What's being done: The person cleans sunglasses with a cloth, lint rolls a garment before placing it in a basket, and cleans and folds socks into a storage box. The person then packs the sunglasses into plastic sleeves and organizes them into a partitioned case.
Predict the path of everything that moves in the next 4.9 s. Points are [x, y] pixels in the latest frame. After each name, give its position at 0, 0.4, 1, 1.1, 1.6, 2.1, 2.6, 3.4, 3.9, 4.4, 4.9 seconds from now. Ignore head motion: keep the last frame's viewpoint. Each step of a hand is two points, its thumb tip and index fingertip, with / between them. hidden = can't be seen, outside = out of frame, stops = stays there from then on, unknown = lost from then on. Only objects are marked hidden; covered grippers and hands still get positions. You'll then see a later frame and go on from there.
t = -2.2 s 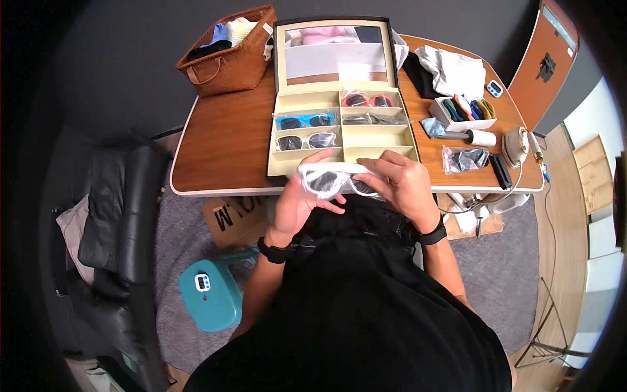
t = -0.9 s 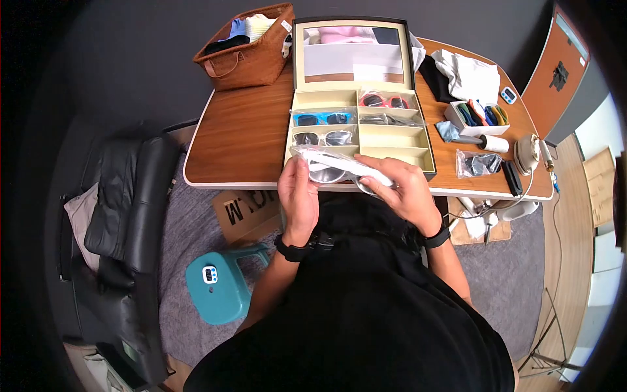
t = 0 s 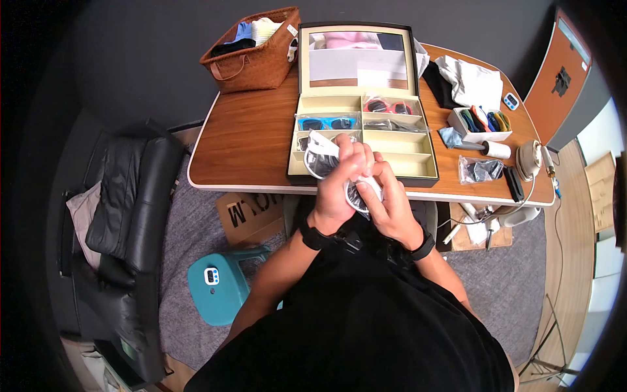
white-framed sunglasses: [335, 169] [321, 172] [322, 157] [338, 162] [346, 189] [347, 189] [364, 181] [365, 154] [372, 146] [378, 142] [382, 135]
clear plastic sleeve: [335, 169] [325, 177] [323, 159] [337, 165] [342, 189] [346, 190] [361, 183] [362, 153] [369, 144] [368, 141] [303, 123]
left hand: [352, 155]/[341, 162] [333, 145]/[325, 163] [346, 155]/[342, 169] [367, 175]/[357, 177] [345, 190]/[341, 178] [355, 194]/[350, 175] [366, 206]/[349, 176] [335, 142]/[336, 133] [337, 134]/[340, 124] [344, 139]/[345, 134] [276, 126]/[277, 122]
right hand: [357, 186]/[359, 170] [348, 211]/[347, 172] [358, 200]/[376, 191] [364, 204]/[381, 197] [385, 192]/[385, 177] [385, 185]/[383, 175] [403, 168]/[400, 160] [398, 160]/[393, 151] [397, 148]/[393, 145] [403, 136]/[397, 135] [410, 131]/[401, 132]

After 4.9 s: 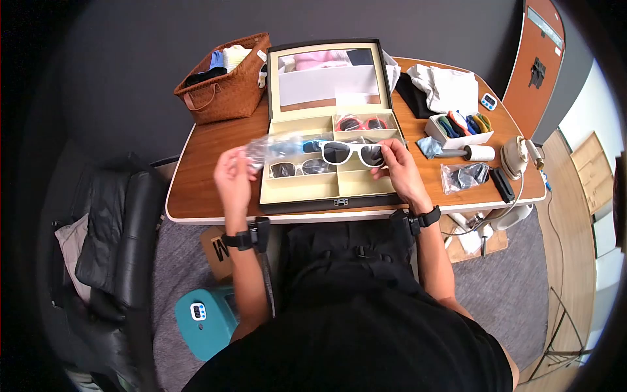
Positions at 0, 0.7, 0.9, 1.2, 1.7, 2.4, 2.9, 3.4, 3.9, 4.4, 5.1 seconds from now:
white-framed sunglasses: [355, 153] [350, 155] [347, 157] [323, 153] [317, 150] [329, 157] [317, 153] [306, 150] [300, 150] stops
clear plastic sleeve: [273, 149] [250, 171] stops
light blue cleaning cloth: [429, 147] [429, 147] [429, 147] [429, 147] [421, 145] [312, 139] [305, 148] [311, 135] [310, 145] [314, 142] [318, 139]
left hand: [244, 154]/[246, 149] [325, 168]/[311, 132] [342, 163]/[343, 144] [323, 151]/[329, 141] [318, 147]/[324, 139] [329, 153]/[328, 142] [325, 152]/[324, 139] [311, 145]/[318, 140] [303, 144]/[305, 134] stops
right hand: [384, 145]/[375, 147] [381, 147]/[372, 150] [379, 150]/[369, 153] [384, 151]/[378, 145] [423, 145]/[426, 143] [322, 148]/[317, 141] [319, 154]/[317, 148] [322, 140]/[324, 136] [317, 152]/[319, 144] [317, 149]/[322, 148] [324, 150]/[341, 145]

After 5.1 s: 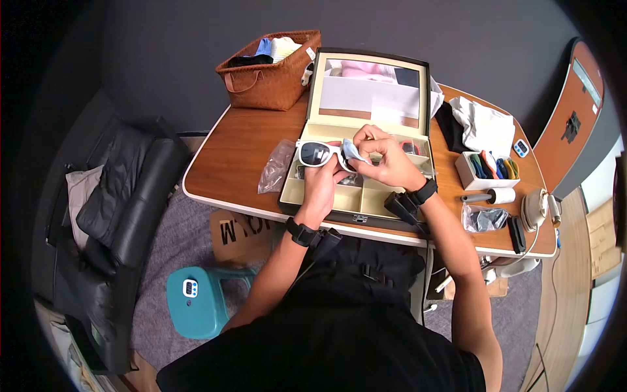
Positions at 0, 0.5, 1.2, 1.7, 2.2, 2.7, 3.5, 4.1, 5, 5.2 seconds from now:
white-framed sunglasses: [333, 156] [330, 159] [331, 160] [340, 145] [316, 153] [328, 154] [344, 159] [326, 157] [343, 161] [349, 166]
light blue cleaning cloth: [353, 152] [344, 155] [348, 146] [359, 146] [348, 143] [353, 158] [355, 140] [356, 162] [372, 129] [360, 142]
left hand: [336, 152]/[343, 146] [336, 153]/[345, 147] [334, 155]/[336, 145] [337, 152]/[343, 145] [326, 147]/[334, 138] [339, 152]/[337, 135] [356, 167]/[357, 159] [334, 162]/[329, 151] [333, 149]/[354, 156] [346, 156]/[357, 159]
right hand: [356, 165]/[374, 164] [351, 162]/[350, 153] [358, 149]/[353, 150] [353, 157]/[361, 152] [358, 144]/[355, 144] [354, 164]/[351, 156] [361, 141]/[357, 133] [359, 162]/[352, 154] [375, 127]/[374, 119] [363, 138]/[362, 131]

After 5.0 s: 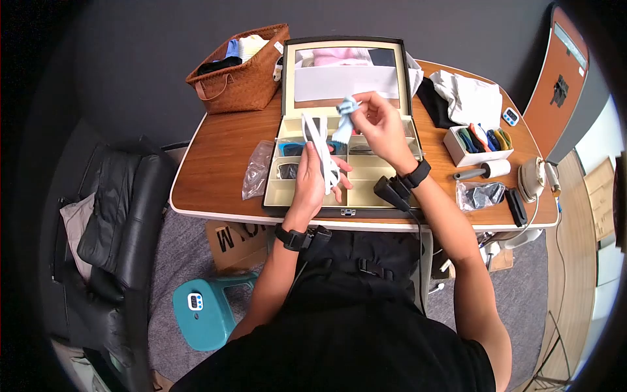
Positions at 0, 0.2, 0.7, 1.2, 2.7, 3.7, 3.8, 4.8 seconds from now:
white-framed sunglasses: [321, 155] [330, 159] [328, 160] [330, 165] [326, 170] [329, 170] [330, 171] [332, 176]
light blue cleaning cloth: [346, 117] [334, 133] [330, 144] [336, 137] [331, 147] [332, 118] [324, 128] [323, 143]
left hand: [309, 144]/[333, 148] [324, 148]/[337, 150] [321, 150]/[337, 144] [317, 143]/[346, 165] [320, 151]/[331, 145] [310, 142]/[328, 156] [311, 141]/[325, 165] [318, 144]/[321, 138]
right hand: [350, 115]/[348, 106] [339, 127]/[337, 120] [335, 147]/[331, 137] [343, 139]/[329, 124] [334, 136]/[335, 132] [338, 121]/[342, 121] [333, 129]/[335, 130] [329, 143]/[328, 153]

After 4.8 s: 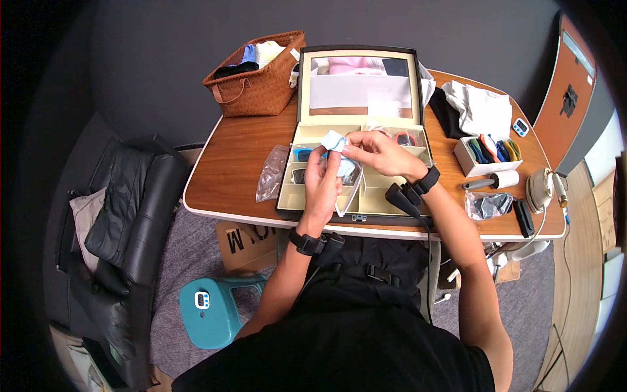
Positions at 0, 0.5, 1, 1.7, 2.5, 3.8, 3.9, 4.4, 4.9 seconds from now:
white-framed sunglasses: [345, 182] [335, 177] [314, 165] [325, 153] [335, 158] [325, 156] [323, 157] [320, 160] [313, 162]
light blue cleaning cloth: [337, 150] [331, 153] [330, 149] [341, 150] [343, 135] [342, 143] [347, 121] [337, 148] [335, 156]
left hand: [333, 151]/[335, 145] [318, 148]/[319, 145] [303, 157]/[290, 153] [339, 159]/[332, 149] [346, 159]/[339, 152] [333, 152]/[329, 149] [330, 151]/[327, 149] [331, 151]/[325, 147] [320, 149]/[320, 149]
right hand: [344, 150]/[342, 160] [341, 158]/[336, 150] [344, 152]/[343, 150] [346, 159]/[353, 153] [351, 133]/[357, 131] [346, 150]/[347, 142] [354, 131]/[354, 129] [344, 157]/[344, 153] [344, 166]/[350, 166]

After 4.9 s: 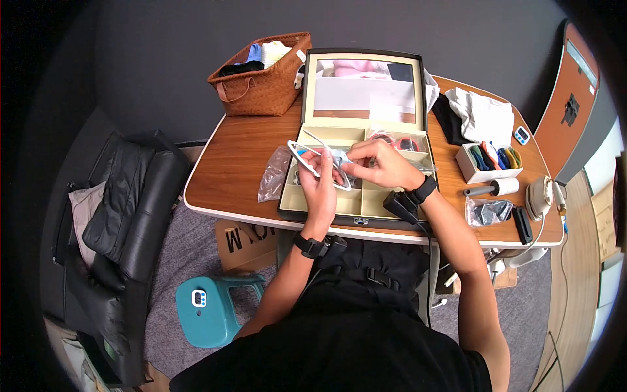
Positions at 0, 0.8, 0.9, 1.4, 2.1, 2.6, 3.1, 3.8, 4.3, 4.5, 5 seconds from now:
white-framed sunglasses: [317, 164] [324, 156] [325, 153] [325, 155] [327, 156] [329, 156] [338, 159] stops
light blue cleaning cloth: [340, 159] [345, 150] [345, 149] [346, 150] [349, 155] [349, 148] [364, 171] [366, 178] stops
left hand: [325, 151]/[325, 152] [331, 155]/[331, 146] [331, 154]/[330, 145] [330, 155]/[333, 142] [335, 154]/[340, 147] [339, 156]/[341, 146] [349, 158]/[352, 153] stops
right hand: [348, 169]/[354, 169] [349, 159]/[354, 162] [349, 159]/[354, 162] [346, 160]/[363, 165] [347, 164]/[354, 165] [349, 156]/[356, 163] [350, 151]/[351, 138] [351, 155]/[345, 152] [352, 148]/[345, 144] [351, 150]/[344, 144] [348, 158]/[342, 156]

